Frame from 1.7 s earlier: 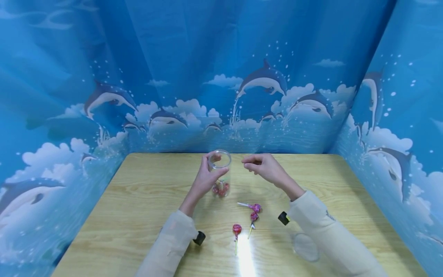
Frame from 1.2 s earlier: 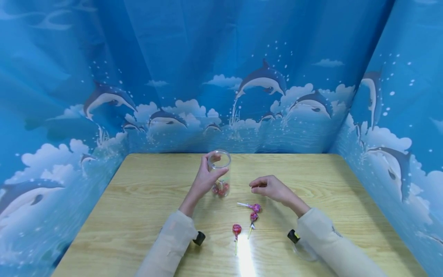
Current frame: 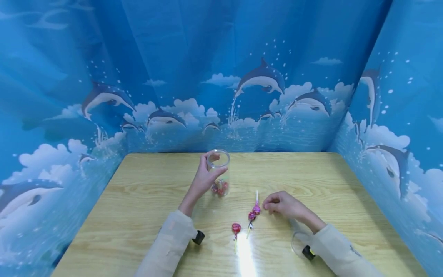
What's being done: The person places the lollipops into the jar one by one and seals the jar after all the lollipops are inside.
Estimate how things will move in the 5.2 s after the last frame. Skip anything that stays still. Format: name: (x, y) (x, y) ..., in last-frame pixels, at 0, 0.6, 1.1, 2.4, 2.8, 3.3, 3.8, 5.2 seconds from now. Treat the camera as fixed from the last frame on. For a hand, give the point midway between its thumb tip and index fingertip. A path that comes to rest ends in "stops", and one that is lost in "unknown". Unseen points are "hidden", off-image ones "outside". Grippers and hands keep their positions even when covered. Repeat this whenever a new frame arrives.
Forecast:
pink lollipop with white stick: (257, 207) (257, 207) (258, 209) (269, 180) (260, 174) (248, 166) (238, 155) (219, 151)
right hand: (263, 207) (258, 197) (268, 206) (282, 180) (273, 173) (261, 165) (251, 154) (229, 146)

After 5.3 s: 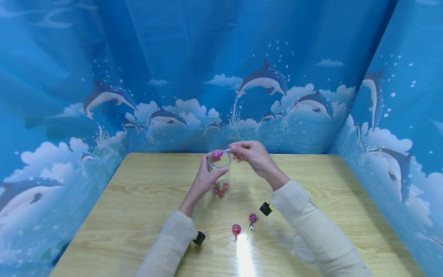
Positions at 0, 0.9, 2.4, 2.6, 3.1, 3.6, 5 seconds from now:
dark magenta lollipop with yellow stick: (253, 221) (253, 221) (252, 221) (251, 220) (248, 219) (251, 219) (264, 220)
right hand: (229, 147) (234, 156) (253, 217) (251, 216) (245, 218) (249, 219) (277, 226)

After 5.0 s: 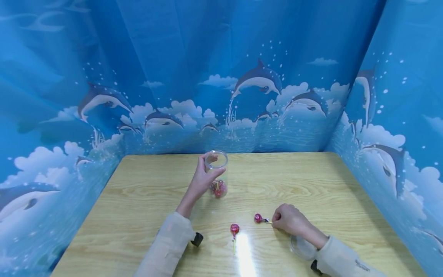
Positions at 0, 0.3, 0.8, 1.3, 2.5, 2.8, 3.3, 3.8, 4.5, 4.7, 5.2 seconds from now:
dark magenta lollipop with yellow stick: (261, 219) (259, 215) (266, 201) (267, 185) (234, 159) (228, 155) (219, 155) hidden hidden hidden hidden
right hand: (274, 225) (272, 215) (281, 199) (283, 184) (250, 157) (243, 153) (233, 151) (227, 150) (237, 178) (238, 190) (240, 211)

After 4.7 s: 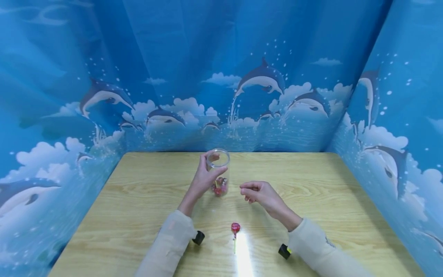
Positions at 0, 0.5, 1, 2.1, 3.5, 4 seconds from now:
red lollipop with yellow stick: (235, 231) (235, 231) (235, 231) (235, 227) (247, 227) (252, 204)
right hand: (240, 189) (242, 210) (241, 230) (236, 229) (254, 218) (263, 200)

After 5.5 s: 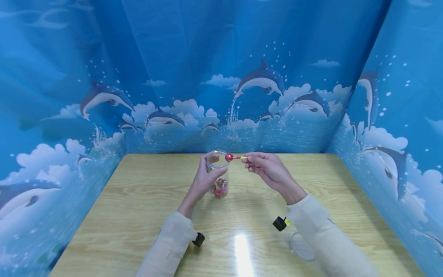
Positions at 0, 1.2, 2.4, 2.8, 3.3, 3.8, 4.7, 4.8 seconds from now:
red lollipop with yellow stick: (232, 158) (217, 159) hidden hidden hidden hidden hidden hidden
clear round plastic jar lid: (303, 246) (303, 246) (303, 246) (303, 246) (303, 246) (305, 245) (294, 227) (291, 222)
right hand: (245, 156) (227, 151) (264, 179) (280, 196) (289, 220) (298, 240) (287, 225) (286, 220)

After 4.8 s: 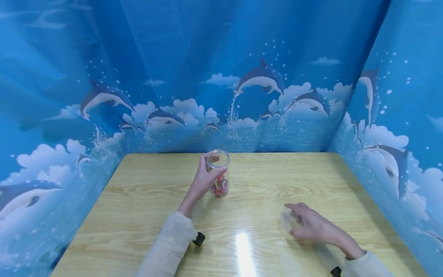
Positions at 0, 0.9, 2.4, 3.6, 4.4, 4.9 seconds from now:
clear round plastic jar lid: (291, 221) (267, 174) (229, 148) (218, 157) stops
right hand: (286, 219) (265, 172) (226, 148) (215, 157) (218, 157) (219, 156)

